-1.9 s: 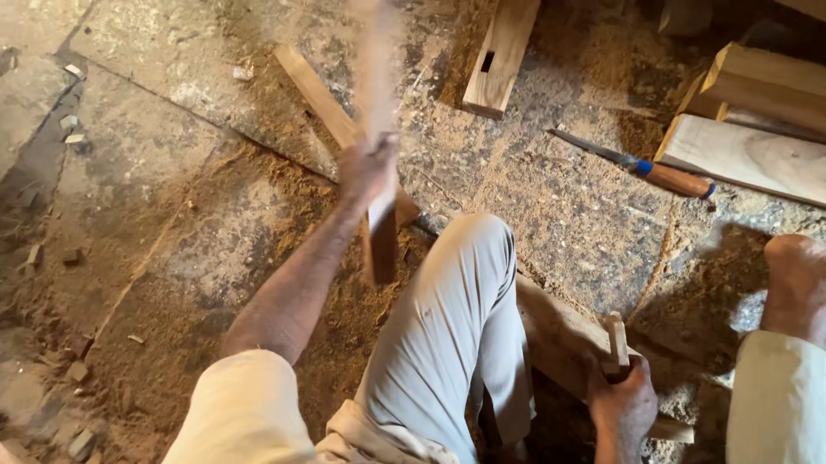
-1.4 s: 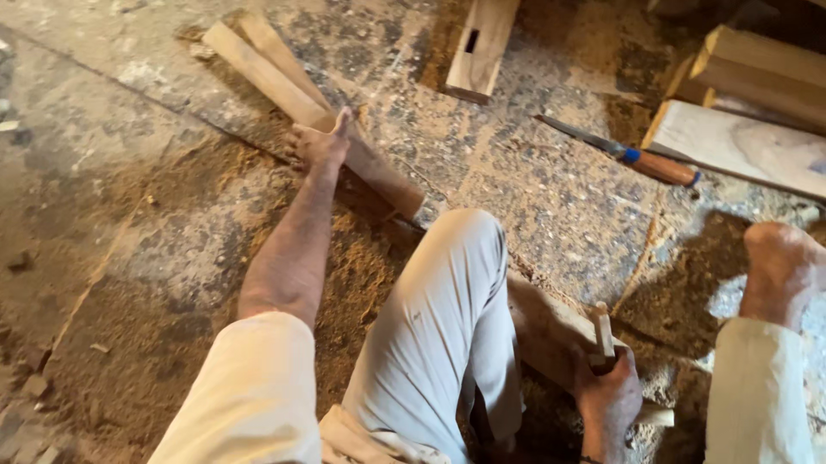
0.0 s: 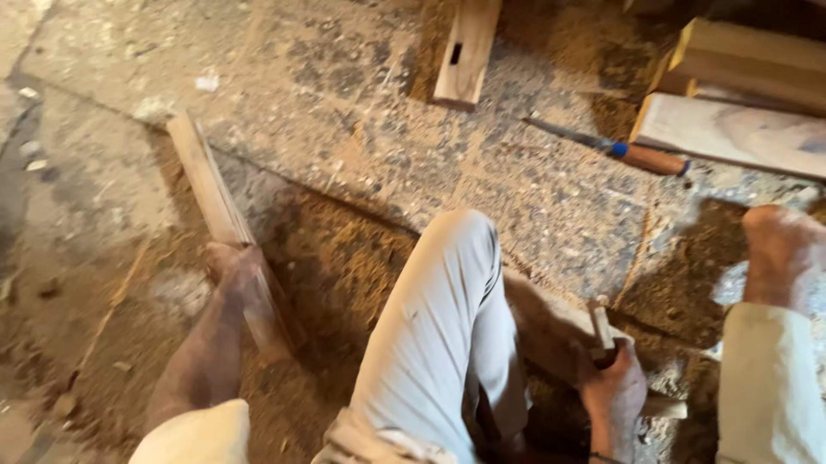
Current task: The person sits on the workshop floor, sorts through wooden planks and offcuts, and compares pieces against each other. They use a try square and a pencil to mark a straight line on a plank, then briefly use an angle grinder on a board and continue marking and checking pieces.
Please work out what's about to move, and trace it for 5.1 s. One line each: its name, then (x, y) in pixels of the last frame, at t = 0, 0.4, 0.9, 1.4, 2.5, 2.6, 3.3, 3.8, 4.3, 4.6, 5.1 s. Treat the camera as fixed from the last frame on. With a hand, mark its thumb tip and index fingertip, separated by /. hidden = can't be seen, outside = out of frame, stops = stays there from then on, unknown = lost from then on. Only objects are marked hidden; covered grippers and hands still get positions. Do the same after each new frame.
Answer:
long pale wooden plank: (228, 235) (224, 287) (222, 292) hidden (238, 310) stops
long tan wooden plank: (245, 232) (229, 284) hidden hidden hidden (269, 323) stops
wide plank with a dark knot: (749, 135) (749, 135) (749, 135) (749, 135) (614, 298) (604, 341) (605, 319) (610, 330) (642, 375) (621, 360) (615, 346)
small notched wooden block: (600, 327) (606, 331) (600, 333) (598, 333) (653, 365) (639, 359) (635, 415) (658, 385) (722, 438) (685, 427) (668, 405)
left hand: (247, 251)/(249, 232) (226, 287)/(226, 283) (233, 274)/(232, 272) (606, 142)/(594, 134) (525, 386)/(514, 334) (516, 450)/(510, 402) outside/(513, 391) outside/(520, 434) outside (490, 421)/outside (525, 395)/(566, 441)
right hand: (574, 341)/(604, 345) (570, 345)/(601, 349) (566, 346)/(597, 349) (551, 344)/(584, 342) (641, 343)/(613, 345) (638, 343)/(602, 343) (614, 389)/(597, 384) (610, 368)/(611, 351) (644, 428)/(643, 391) (626, 404)/(632, 377) (620, 369)/(615, 356)

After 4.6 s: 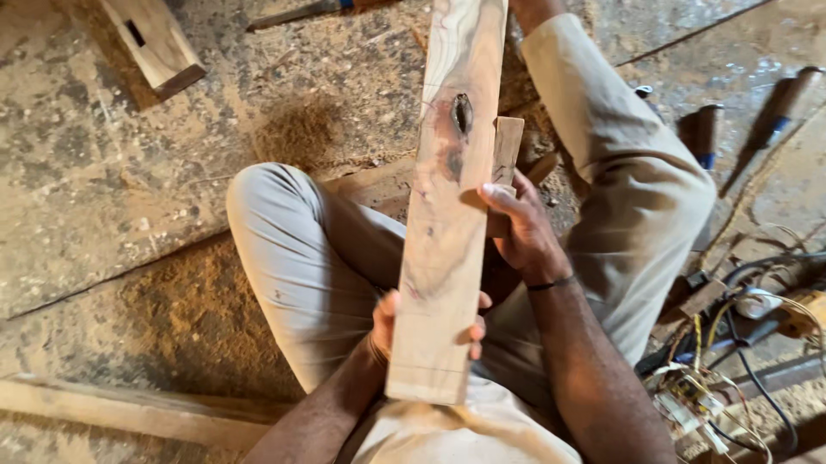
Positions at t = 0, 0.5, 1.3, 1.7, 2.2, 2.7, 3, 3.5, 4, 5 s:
wide plank with a dark knot: (454, 161) (452, 155) (359, 78) (378, 69) (347, 81) (353, 86) (339, 80) (339, 90) (346, 90) (357, 92)
small notched wooden block: (506, 165) (502, 161) (528, 168) (557, 176) (617, 291) (566, 293) (566, 293) (566, 293) hidden hidden
blue ballpoint pen: hidden hidden hidden hidden hidden (733, 359) (733, 359) (734, 359) (720, 353) (712, 360)
left hand: (388, 297)/(487, 305) (398, 254)/(470, 255) (274, 140)/(284, 101) (320, 132)/(297, 68) (267, 154)/(270, 109) (303, 147)/(282, 115) (295, 147)/(273, 124) (315, 142)/(263, 132) (317, 140)/(265, 128) (321, 142)/(281, 116)
right hand: (485, 189)/(481, 165) (471, 169)/(467, 162) (489, 178)/(498, 167) (503, 195)/(507, 181) (579, 297)/(605, 306) (560, 267)/(566, 265) (544, 309)/(576, 285) (704, 358)/(694, 367) (721, 348)/(727, 370) (700, 354)/(705, 359)

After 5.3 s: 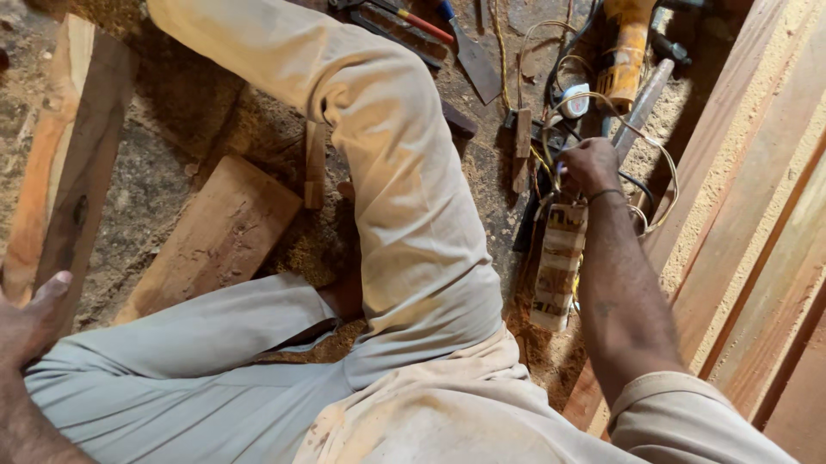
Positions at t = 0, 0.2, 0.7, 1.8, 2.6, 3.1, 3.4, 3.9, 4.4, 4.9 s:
wide plank with a dark knot: (67, 180) (68, 173) (60, 168) (66, 167) outside outside outside outside outside outside
black metal try square: (528, 217) (528, 217) hidden (520, 123) (376, 142) (206, 165) (18, 164) (77, 155) (96, 154) (90, 161)
blue ballpoint pen: (563, 169) hidden hidden (636, 128) (491, 221) outside (211, 238) (190, 133) (222, 136) (188, 153)
left hand: (76, 263)/(18, 268) (76, 268)/(30, 270) (84, 269)/(59, 285) (78, 259)/(41, 248) (311, 206)/(321, 191) (161, 208)/(161, 208) outside (10, 161)/outside (103, 186)/outside (97, 193)/outside
right hand: (561, 158)/(564, 159) (597, 117)/(599, 117) (505, 139)/(521, 129) (569, 103)/(583, 86) (522, 129)/(527, 119) (261, 359)/(222, 311) (276, 235)/(237, 191) (275, 141)/(256, 132) (286, 112)/(267, 140) (263, 158)/(264, 169)

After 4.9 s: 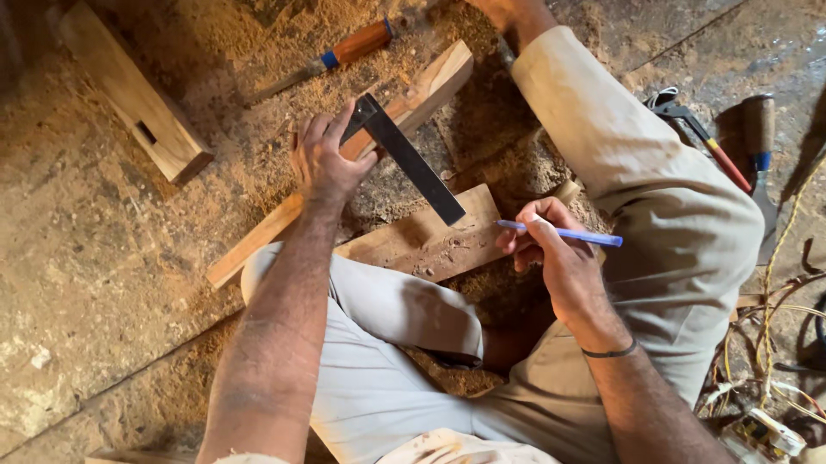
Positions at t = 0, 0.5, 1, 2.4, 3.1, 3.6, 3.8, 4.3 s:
black metal try square: (390, 135) (392, 134) (392, 134) (398, 127) (415, 117) stops
blue ballpoint pen: (560, 232) (557, 235) (544, 213) (479, 73) (459, 81) (443, 92) (455, 85) (484, 69)
left hand: (375, 156)/(349, 102) (378, 156)/(346, 104) (378, 157)/(345, 107) (377, 151)/(356, 92) (392, 147)/(364, 76) (394, 149)/(364, 78) (400, 145)/(366, 75) (399, 140)/(368, 77)
right hand: (532, 216)/(524, 224) (525, 219)/(519, 226) (498, 204)/(495, 203) (459, 70)/(463, 49) (443, 80)/(444, 72) (428, 96)/(422, 86) (431, 90)/(426, 93) (471, 87)/(469, 90)

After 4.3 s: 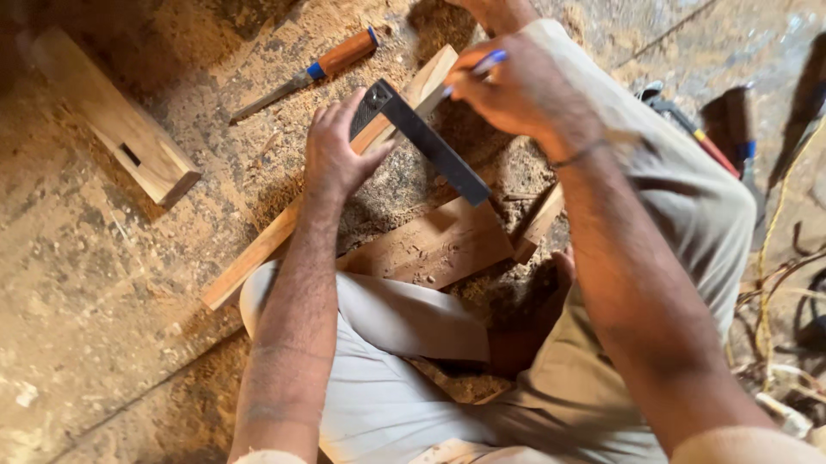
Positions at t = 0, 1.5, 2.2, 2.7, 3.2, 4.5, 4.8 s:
wide plank with a dark knot: (330, 177) (399, 170) (391, 175) (388, 179) (385, 176) (392, 176) (394, 171)
black metal try square: (408, 122) (445, 170) (418, 172) (417, 172) (418, 171) (439, 156) (441, 153)
blue ballpoint pen: (475, 72) hidden (494, 67) (494, 94) (435, 128) (484, 88) (484, 109)
left hand: (392, 148)/(357, 87) (420, 168)/(407, 141) (384, 168)/(371, 139) (375, 167)/(374, 135) (376, 165)/(374, 131) (386, 150)/(398, 116) (376, 155)/(397, 117)
right hand: (463, 91)/(461, 95) (477, 35)/(482, 38) (514, 48)/(512, 69) (475, 95)/(476, 104) (425, 129)/(421, 130) (489, 87)/(490, 89) (468, 111)/(465, 110)

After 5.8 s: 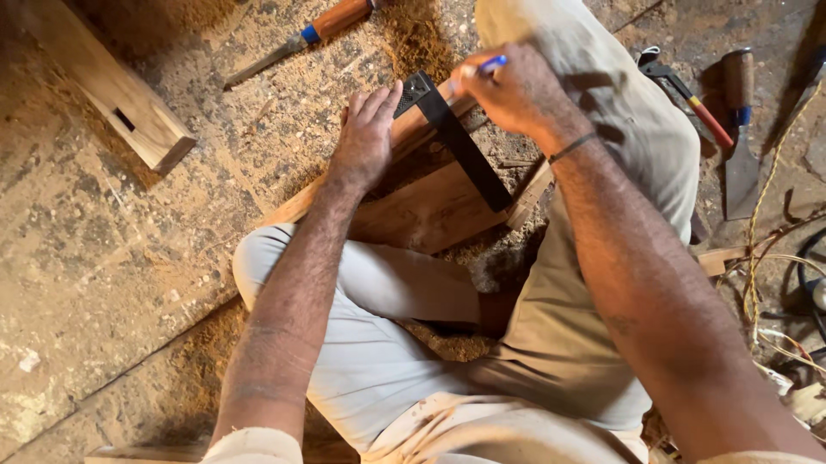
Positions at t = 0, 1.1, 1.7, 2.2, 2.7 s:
wide plank with a dark knot: (391, 139) (380, 151) (381, 146) (373, 145) (372, 149)
black metal try square: (443, 120) (391, 161) (405, 149) stops
blue ballpoint pen: (479, 72) hidden hidden (494, 54) (448, 85)
left hand: (382, 122)/(399, 83) (363, 185)/(351, 148) (384, 168)/(357, 105) (381, 165)/(355, 104) (391, 161)/(358, 98)
right hand: (462, 79)/(455, 85) outside (525, 12)/(521, 25) (481, 48)/(472, 58) (437, 88)/(440, 90)

